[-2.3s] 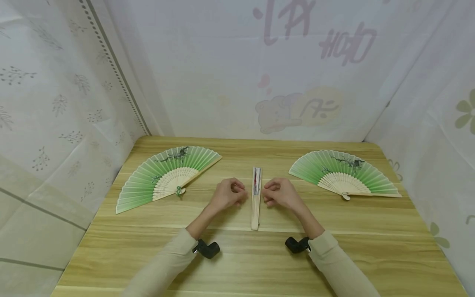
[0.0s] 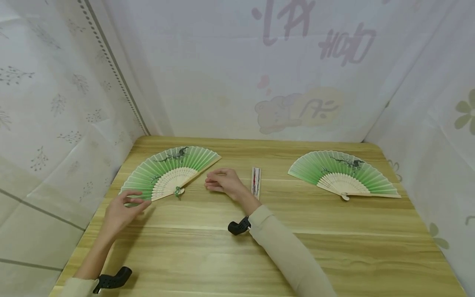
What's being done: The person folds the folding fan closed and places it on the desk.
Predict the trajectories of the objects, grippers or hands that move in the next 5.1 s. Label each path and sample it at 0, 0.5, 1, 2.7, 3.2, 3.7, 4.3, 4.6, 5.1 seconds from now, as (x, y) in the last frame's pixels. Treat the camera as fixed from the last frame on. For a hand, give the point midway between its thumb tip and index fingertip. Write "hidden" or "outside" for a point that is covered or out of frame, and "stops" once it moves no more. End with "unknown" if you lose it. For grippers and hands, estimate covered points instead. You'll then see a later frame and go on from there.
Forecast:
green folding fan with tassel: (168, 172) (168, 172) (168, 172) (169, 171) (176, 164) (204, 154) (243, 147) (255, 146) (258, 145)
left hand: (138, 198) (115, 208) (109, 211) (112, 213) (119, 202) (145, 185) (183, 167) (194, 160) (197, 155)

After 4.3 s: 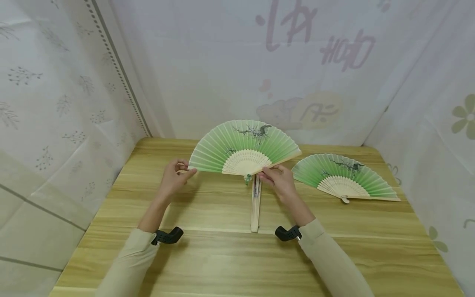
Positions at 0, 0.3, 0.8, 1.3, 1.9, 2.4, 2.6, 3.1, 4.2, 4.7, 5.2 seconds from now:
green folding fan with tassel: (245, 149) (256, 148) (260, 148) (260, 147) (259, 147) (261, 149) (260, 149) (261, 149) (257, 151) (256, 152) (252, 155)
left hand: (185, 169) (196, 162) (199, 157) (199, 155) (201, 150) (204, 148) (205, 147) (207, 145) (211, 143) stops
right hand: (258, 169) (269, 171) (272, 171) (271, 169) (271, 168) (270, 169) (269, 169) (271, 169) (266, 167) (264, 168) (260, 170)

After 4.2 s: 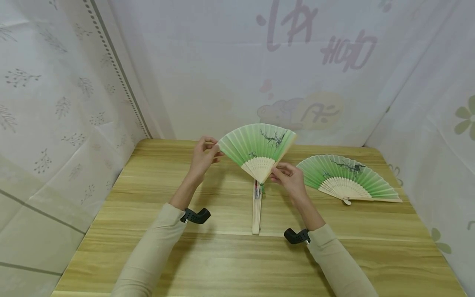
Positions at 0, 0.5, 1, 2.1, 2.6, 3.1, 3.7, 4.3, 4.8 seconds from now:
green folding fan with tassel: (258, 152) (257, 154) (253, 156) (251, 160) (251, 160) (251, 162) (251, 164) stops
left hand: (211, 144) (212, 144) (212, 144) (216, 143) (218, 143) (221, 143) (224, 142) (226, 143) (228, 142)
right hand: (267, 168) (265, 169) (261, 172) (257, 175) (256, 176) (255, 177) (253, 179) (252, 180) (250, 180)

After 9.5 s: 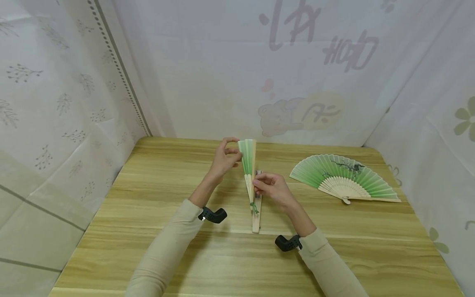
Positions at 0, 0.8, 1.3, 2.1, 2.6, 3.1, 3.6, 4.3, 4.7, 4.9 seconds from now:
left hand: (234, 147) (235, 147) (235, 146) (236, 149) (237, 150) (241, 156) (242, 157) (243, 170) stops

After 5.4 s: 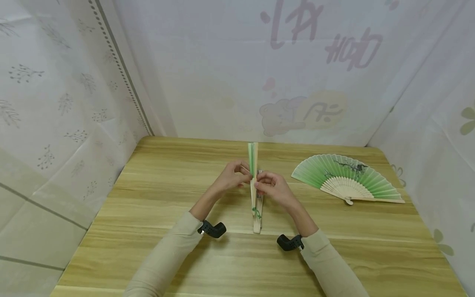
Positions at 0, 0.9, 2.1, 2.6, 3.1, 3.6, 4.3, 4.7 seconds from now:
green folding fan with tassel: (253, 176) (252, 177) (251, 176) (251, 177) (247, 177) (241, 179) (233, 184) (228, 187)
left hand: (246, 174) (243, 171) (244, 175) (243, 175) (238, 175) (232, 177) (222, 185) (217, 189)
right hand: (249, 183) (248, 185) (246, 181) (246, 181) (245, 180) (238, 182) (229, 186) (224, 190)

